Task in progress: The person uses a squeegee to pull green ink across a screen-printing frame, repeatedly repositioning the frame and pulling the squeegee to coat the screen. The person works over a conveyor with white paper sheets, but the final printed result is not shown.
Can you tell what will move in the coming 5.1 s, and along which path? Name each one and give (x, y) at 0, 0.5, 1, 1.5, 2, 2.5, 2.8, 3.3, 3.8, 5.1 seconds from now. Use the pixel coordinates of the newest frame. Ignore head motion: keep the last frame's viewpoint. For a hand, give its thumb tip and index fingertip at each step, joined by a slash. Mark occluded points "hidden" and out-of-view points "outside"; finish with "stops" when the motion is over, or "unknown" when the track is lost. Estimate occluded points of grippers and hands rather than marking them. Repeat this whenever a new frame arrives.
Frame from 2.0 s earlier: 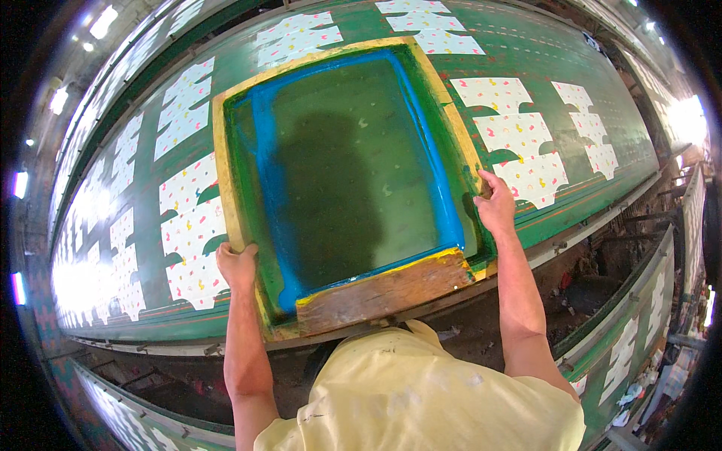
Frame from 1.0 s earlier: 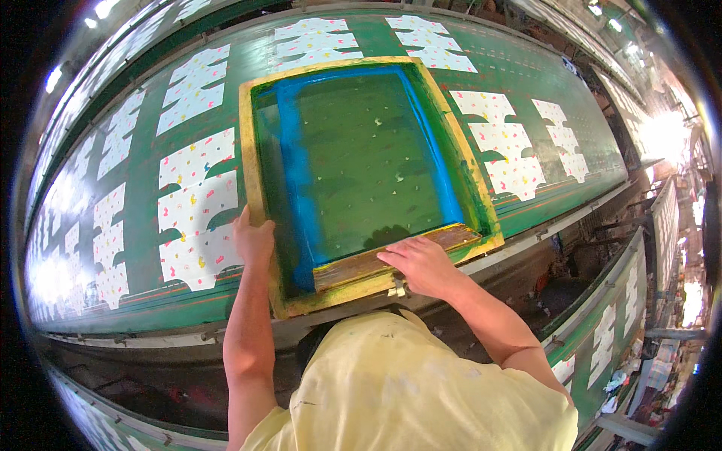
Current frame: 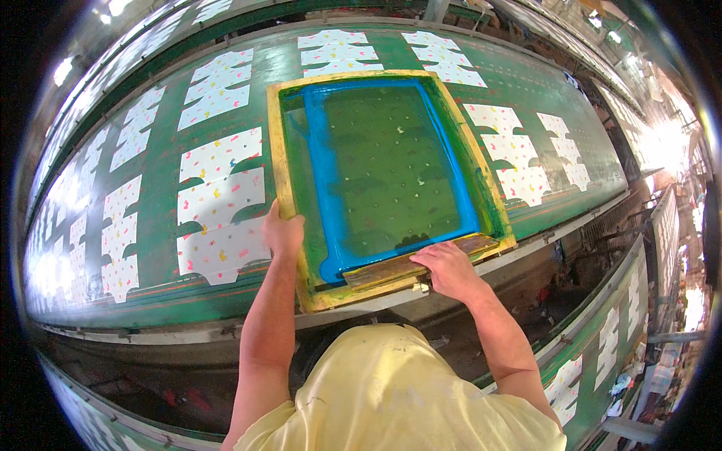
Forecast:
yellow wooden screen-printing frame: (381, 178) (383, 174) (379, 169) (373, 170) (382, 174) (389, 177) (385, 172) (391, 176) (385, 173) (499, 155)
wooden squeegee: (420, 263) (416, 254) (380, 126) (368, 90) (384, 137) (417, 239) (415, 253) (409, 263) (414, 270) (520, 231)
left hand: (298, 218)/(276, 200) (296, 223)/(276, 206) (292, 225)/(270, 215) (291, 231)/(271, 218) (291, 217)/(270, 209) (293, 207)/(272, 201) (290, 205)/(271, 205) (283, 207)/(264, 223) (286, 221)/(267, 220) (432, 186)/(422, 187)
right hand: (433, 268)/(415, 257) (423, 256)/(405, 242) (382, 125)/(369, 121) (373, 88)/(357, 84) (391, 136)/(376, 134) (424, 246)/(407, 237) (415, 279)/(409, 252) (480, 208)/(484, 187) (483, 201)/(487, 175) (552, 185)/(551, 168)

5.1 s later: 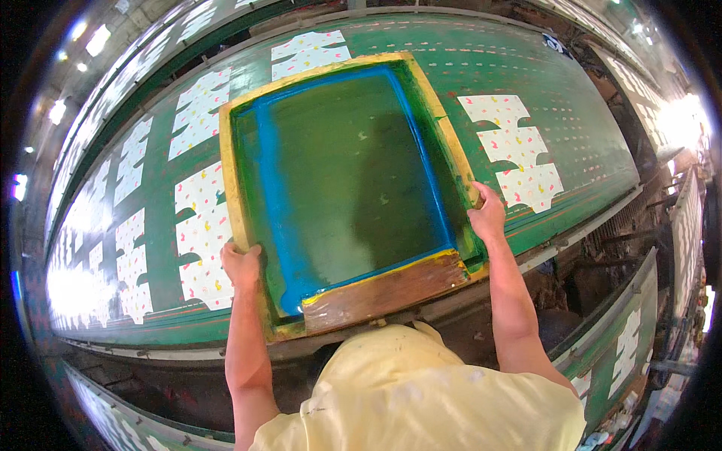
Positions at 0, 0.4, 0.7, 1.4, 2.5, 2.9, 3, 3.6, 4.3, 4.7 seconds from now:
yellow wooden screen-printing frame: (347, 189) (367, 186) (372, 185) (373, 191) (368, 190) (368, 192) (364, 188) (362, 184) (365, 192) (369, 193)
wooden squeegee: (386, 292) (403, 287) (405, 284) (408, 285) (414, 273) (383, 195) (371, 163) (346, 91) (377, 178) (407, 263)
left hand: (255, 248)/(242, 252) (270, 243)/(254, 248) (271, 243)/(254, 246) (273, 250)/(264, 237) (284, 243)/(271, 229) (284, 247)/(267, 238) (284, 251)/(266, 241) (280, 261)/(263, 249) (279, 242)/(258, 233) (280, 234)/(258, 223)
right hand: (472, 211)/(473, 184) (485, 207)/(484, 182) (484, 206)/(484, 182) (440, 286)/(429, 266) (414, 279)/(397, 271) (377, 197)/(370, 195) (368, 165)/(359, 163) (345, 95)/(336, 92) (382, 180)/(368, 175) (408, 266)/(392, 260)

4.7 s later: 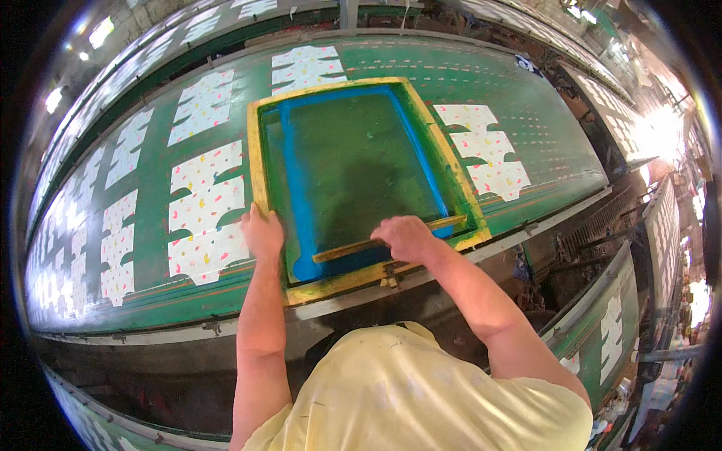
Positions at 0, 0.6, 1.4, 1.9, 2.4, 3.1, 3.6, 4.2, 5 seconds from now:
yellow wooden screen-printing frame: (355, 180) (357, 181) (360, 179) (386, 165) (460, 154) (481, 156) (464, 169) (476, 165) (474, 163)
wooden squeegee: (390, 239) (396, 258) (393, 261) (427, 240) (504, 221) (523, 216) (526, 213) (520, 207) (523, 215)
left hand: (272, 214)/(251, 204) (261, 212)/(245, 224) (264, 229)/(247, 234) (273, 218)/(260, 223) (378, 196)/(364, 201) (416, 187)/(404, 192) (412, 195)/(392, 184) (421, 192)/(401, 177) (425, 197)/(404, 180)
right hand: (391, 242)/(376, 238) (412, 254)/(407, 236) (455, 190)/(457, 168) (472, 173)/(472, 154) (524, 171)/(525, 157) (535, 173)/(535, 159) (539, 202)/(535, 187) (524, 210)/(511, 205) (523, 221)/(514, 214)

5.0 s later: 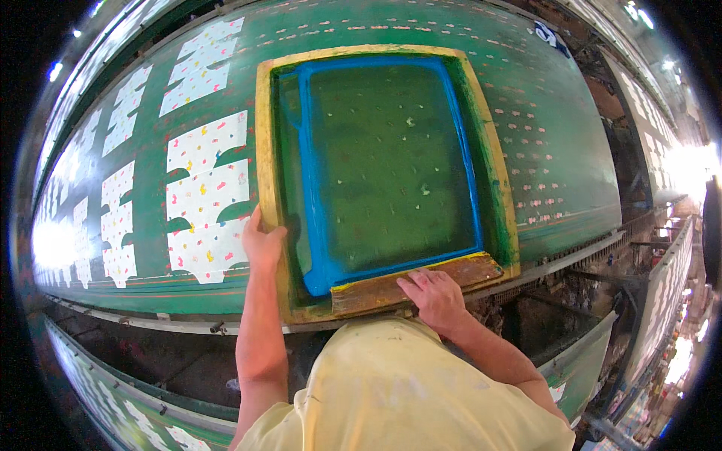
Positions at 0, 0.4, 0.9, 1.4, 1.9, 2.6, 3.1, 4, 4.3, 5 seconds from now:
yellow wooden screen-printing frame: (384, 178) (380, 172) (375, 163) (373, 160) (377, 161) (378, 168) (379, 184) (380, 174) (392, 174) (408, 168)
wooden squeegee: (417, 284) (399, 177) (376, 66) (349, 123) (380, 141) (396, 89) (411, 221) (400, 282) (400, 282) (404, 289)
left hand: (282, 230)/(265, 204) (281, 238)/(261, 212) (276, 230)/(260, 211) (267, 228)/(260, 213) (266, 231)/(258, 214) (277, 221)/(260, 207) (284, 210)/(261, 194) (267, 210)/(248, 226) (265, 207)/(246, 221) (264, 211)/(246, 219)
right hand: (412, 293)/(403, 279) (402, 182)/(386, 170) (379, 66)/(364, 59) (347, 124)/(342, 126) (382, 139)/(383, 142) (400, 92)/(386, 85) (419, 228)/(402, 218) (510, 228)/(509, 222) (506, 233)/(506, 223) (511, 216)/(510, 192)

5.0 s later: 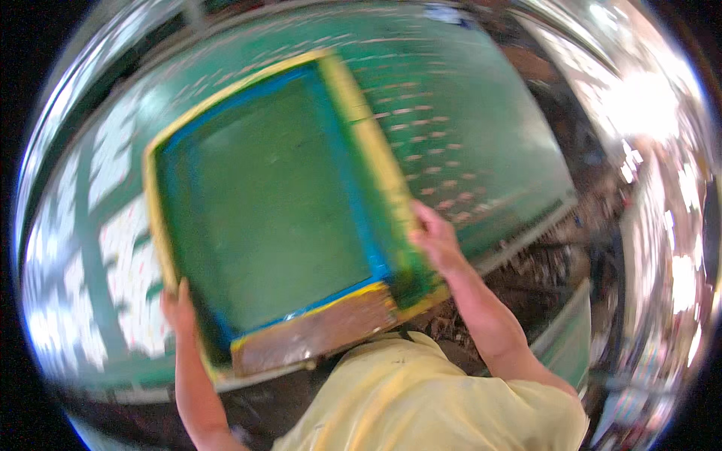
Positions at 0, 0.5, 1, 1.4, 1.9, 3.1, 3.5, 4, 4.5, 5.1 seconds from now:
yellow wooden screen-printing frame: (288, 212) (310, 191) (444, 201) (495, 179) (552, 148) (585, 111) (587, 104) (591, 110) stops
wooden squeegee: (316, 333) (356, 319) (486, 312) (524, 278) (572, 222) (602, 162) (602, 144) (604, 146) (607, 150) (605, 152)
left hand: (183, 282)/(173, 290) (174, 249)/(169, 254) (339, 181)/(312, 184) (410, 154)/(386, 152) (508, 134)/(489, 126) (547, 94)/(539, 84) (560, 94)/(549, 85) (577, 113)/(571, 108) (583, 121)/(578, 116) (580, 124)/(574, 121)
right hand: (407, 234)/(407, 203) (441, 222)/(444, 177) (535, 208)/(520, 171) (563, 200)/(552, 171) (585, 175)/(579, 155) (611, 142)/(609, 133) (608, 124)/(606, 115) stops

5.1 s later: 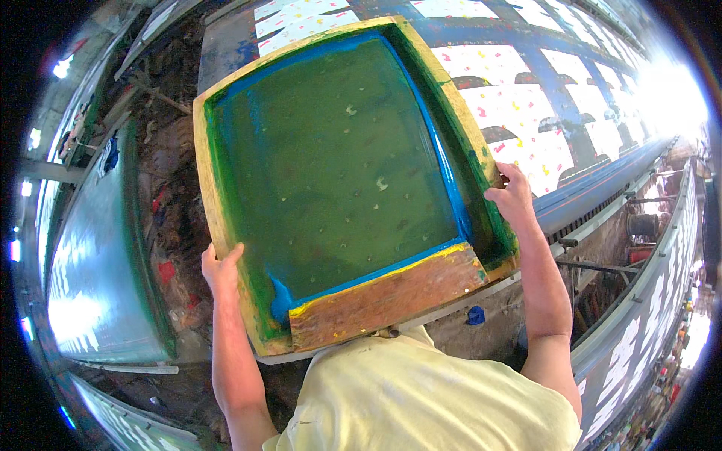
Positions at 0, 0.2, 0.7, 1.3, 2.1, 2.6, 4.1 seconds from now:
yellow wooden screen-printing frame: (347, 183) (349, 181) (345, 185) (339, 184) (339, 182) (332, 173) (347, 173)
wooden squeegee: (387, 297) (389, 298) (387, 294) (402, 276) (342, 136) (316, 54) (388, 289)
left hand: (239, 246)/(226, 240) (239, 249)/(228, 242) (234, 251)/(225, 231) (248, 240)/(229, 216) (241, 246)/(223, 224) (239, 253)/(224, 234) (238, 237)/(226, 235)
right hand: (489, 194)/(492, 164) (494, 192)/(495, 164) (425, 313)/(407, 300) (406, 291)/(386, 280) (342, 138)/(326, 132) (315, 56)/(301, 53) (454, 233)/(458, 208)

